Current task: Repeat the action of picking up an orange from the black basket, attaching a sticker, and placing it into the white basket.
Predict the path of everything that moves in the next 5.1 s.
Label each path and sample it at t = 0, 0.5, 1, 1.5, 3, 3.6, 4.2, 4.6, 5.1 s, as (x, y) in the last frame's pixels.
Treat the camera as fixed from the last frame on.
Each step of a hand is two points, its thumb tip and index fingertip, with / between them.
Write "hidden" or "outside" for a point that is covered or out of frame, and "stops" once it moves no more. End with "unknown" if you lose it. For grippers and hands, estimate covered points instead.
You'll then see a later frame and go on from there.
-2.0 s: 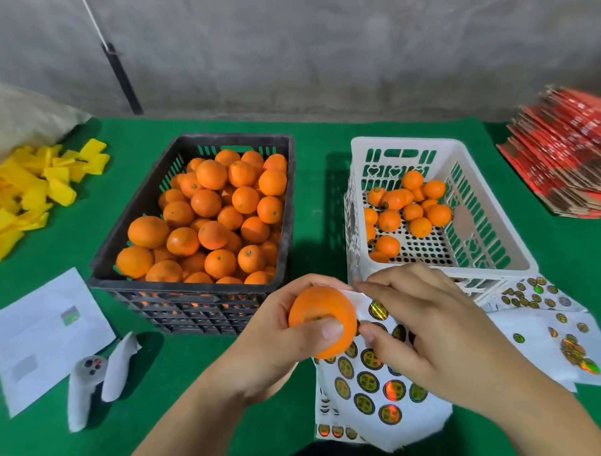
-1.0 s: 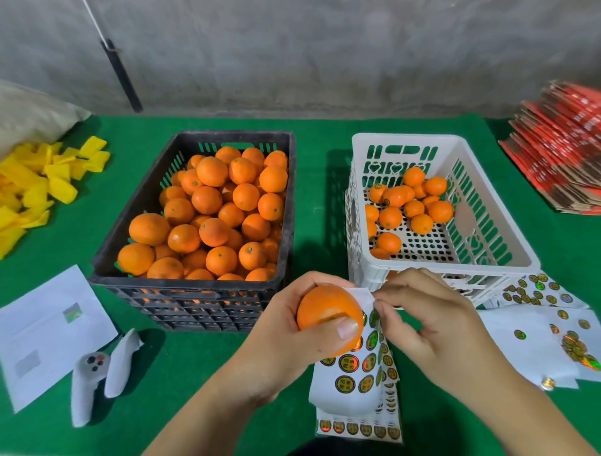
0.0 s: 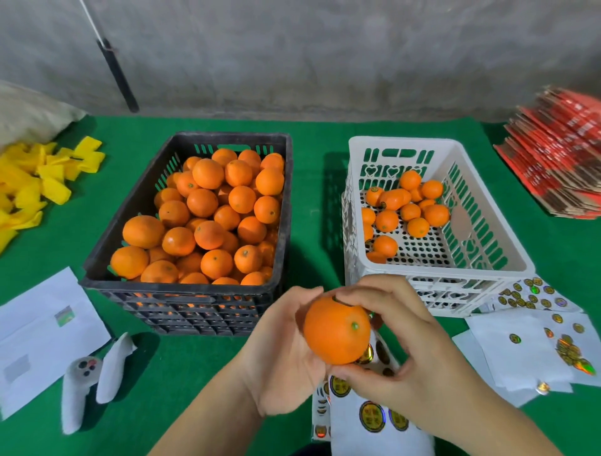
white sheet of holographic stickers: (377, 409) (344, 338) (339, 300) (354, 293) (347, 392) (351, 305) (367, 302) (364, 333) (368, 390)
orange: (336, 330) (394, 241) stops
orange: (209, 235) (209, 235) (213, 234) (283, 258) (349, 327) (425, 247) stops
orange: (217, 263) (217, 263) (217, 263) (217, 263) (217, 263) (217, 263) (225, 231) (316, 302) (335, 344)
left hand: (333, 297)/(365, 312) (319, 273)/(324, 249) (212, 247)/(218, 206) (280, 260)/(309, 238) (359, 361)/(347, 297) (294, 265)/(298, 260) (239, 237)/(223, 218) (323, 321)/(335, 278) (344, 371)/(338, 307)
right hand: (333, 376)/(337, 298) (370, 304)/(351, 283) (384, 290)/(368, 286) (401, 281)/(385, 269) (352, 365)/(343, 297) (376, 295)/(360, 281) (410, 290)/(391, 275) (385, 294)/(397, 255) (380, 307)/(369, 317)

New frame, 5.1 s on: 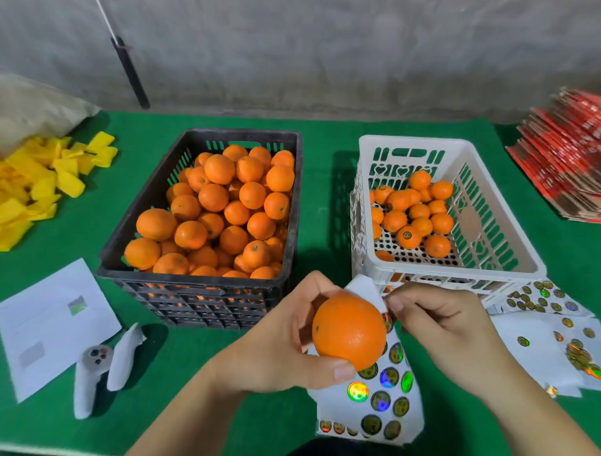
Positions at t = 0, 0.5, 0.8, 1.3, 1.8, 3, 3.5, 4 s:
white sheet of holographic stickers: (377, 381) (358, 396) (349, 385) (352, 386) (359, 289) (388, 308) (395, 373) (396, 337)
orange: (349, 332) (357, 343) (352, 323) (362, 314) (439, 202) stops
orange: (256, 254) (256, 254) (256, 254) (256, 254) (256, 254) (342, 307) (359, 347) (356, 330)
left hand: (355, 361)/(349, 300) (358, 372)/(357, 306) (366, 351)/(353, 302) (369, 337)/(363, 292) (318, 276)/(330, 248) (360, 323)/(351, 281) (365, 382)/(354, 301) (369, 351)/(370, 288)
right hand: (391, 301)/(379, 311) (401, 300)/(395, 318) (382, 323)/(372, 306) (364, 354)/(365, 279) (379, 298)/(370, 281) (397, 291)/(400, 257) (387, 315)/(388, 311) (435, 273)/(429, 266)

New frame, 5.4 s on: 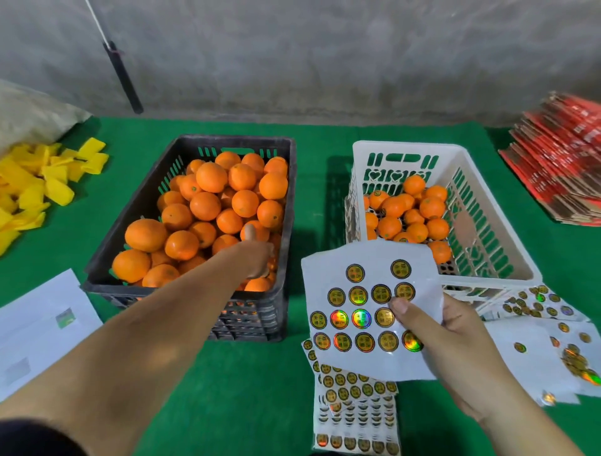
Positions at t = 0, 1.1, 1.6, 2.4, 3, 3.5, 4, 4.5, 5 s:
white sheet of holographic stickers: (370, 308) (393, 299) (376, 326) (381, 401) (379, 425) (376, 440) (386, 430) (384, 431) (352, 363)
orange: (254, 233) (272, 234) (317, 312) (335, 357) (328, 361) (322, 365) (339, 355) (350, 346) (442, 229)
left hand: (258, 270)/(266, 251) (272, 219)/(284, 220) (346, 342)/(327, 283) (375, 398)/(346, 291) unknown
right hand: (403, 305)/(385, 290) (425, 297)/(409, 281) (401, 307)/(429, 262) (441, 327)/(413, 321) (428, 383)/(392, 352) (435, 384)/(398, 358) (441, 336)/(429, 344) (370, 428)/(366, 337) (418, 271)/(472, 197)

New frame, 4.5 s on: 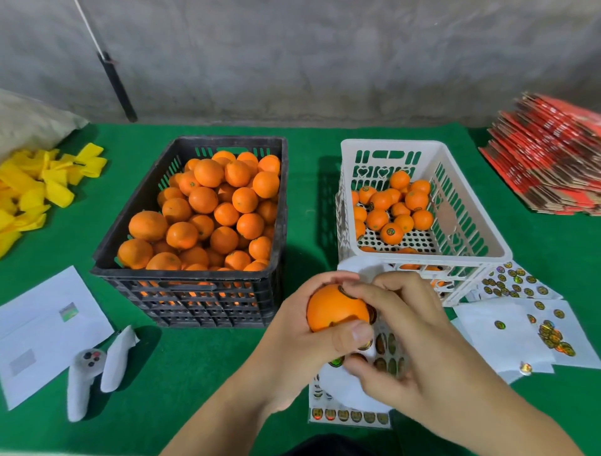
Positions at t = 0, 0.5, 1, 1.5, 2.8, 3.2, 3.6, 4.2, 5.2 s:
white sheet of holographic stickers: (362, 362) (336, 315) (344, 272) (352, 266) (331, 350) (364, 328) (354, 278) (367, 272) (353, 347)
orange: (337, 312) (420, 212) (421, 231) stops
orange: (182, 235) (182, 235) (190, 232) (275, 227) (335, 299) (389, 230) (392, 237) hidden hidden
orange: (266, 184) (266, 184) (266, 184) (266, 184) (266, 184) (266, 184) (266, 184) (265, 184) (330, 313)
left hand: (373, 327)/(356, 278) (329, 275)/(324, 239) (210, 238)/(206, 212) (282, 222)/(287, 224) (360, 317)/(354, 283) (344, 327)/(342, 251) (310, 243)/(314, 218) (263, 200)/(259, 166) (341, 332)/(335, 274)
right hand: (350, 361)/(345, 286) (391, 236)/(436, 175) (379, 266)/(366, 262) (389, 262)/(374, 255) (342, 332)/(330, 270) (377, 257)/(397, 199) (383, 273)/(369, 258) (401, 266)/(389, 254) (361, 278)/(349, 265)

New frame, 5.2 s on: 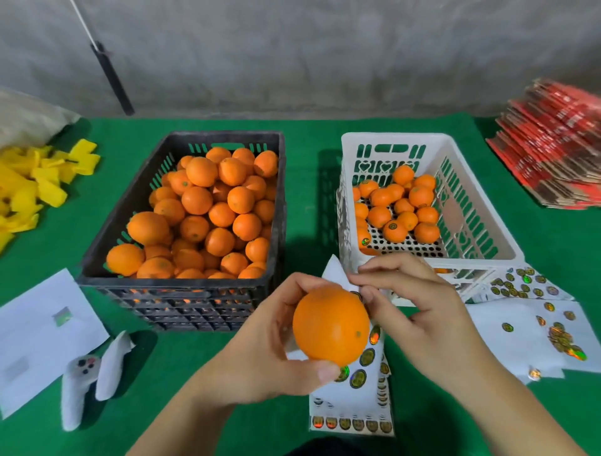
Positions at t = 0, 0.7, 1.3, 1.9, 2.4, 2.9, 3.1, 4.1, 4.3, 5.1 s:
white sheet of holographic stickers: (355, 371) (338, 388) (349, 309) (339, 287) (344, 289) (350, 312) (353, 321) (392, 346) (392, 343) (387, 340)
orange: (331, 326) (338, 316) (397, 234) stops
orange: (240, 199) (240, 199) (240, 199) (234, 190) (302, 237) (262, 281) (283, 319) (342, 341) (345, 341) (340, 335)
left hand: (341, 357)/(335, 289) (355, 351)/(341, 304) (328, 302)/(329, 255) (235, 215)/(249, 176) (304, 238)/(311, 228) (271, 272)/(296, 255) (301, 319)/(317, 284) (378, 375)/(347, 274) (383, 381)/(349, 272) (382, 371)/(345, 270)
right hand: (363, 293)/(350, 278) (355, 362)/(348, 289) (382, 270)/(362, 244) (380, 269)/(368, 259) (376, 266)/(366, 254) (383, 280)/(380, 255) (384, 291)/(372, 264) (367, 294)/(370, 293) (369, 286)/(374, 290) (366, 302)/(364, 300)

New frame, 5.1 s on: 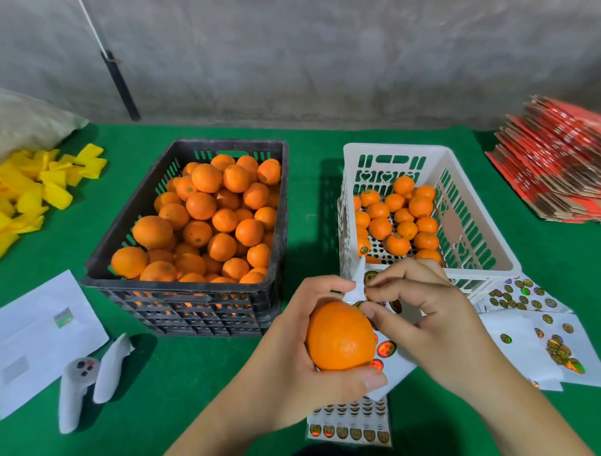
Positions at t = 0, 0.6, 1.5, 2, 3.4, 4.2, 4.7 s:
white sheet of holographic stickers: (385, 346) (393, 358) (386, 343) (377, 306) (361, 258) (342, 319) (366, 341)
orange: (340, 337) (338, 340) (342, 339) (338, 320) hidden hidden hidden
orange: (249, 232) (249, 232) (249, 232) (249, 232) (247, 235) (316, 315) (328, 340)
left hand: (380, 375)/(345, 277) (372, 375)/(341, 279) (375, 375)/(345, 271) (378, 357)/(343, 260) (250, 245)/(252, 217) (338, 339)/(312, 273) (356, 367)/(330, 263)
right hand: (365, 309)/(363, 306) (373, 311)/(370, 303) (380, 292)/(376, 299) (370, 318)/(352, 298) (379, 278)/(366, 267) (377, 293)/(376, 259) (394, 282)/(388, 286)

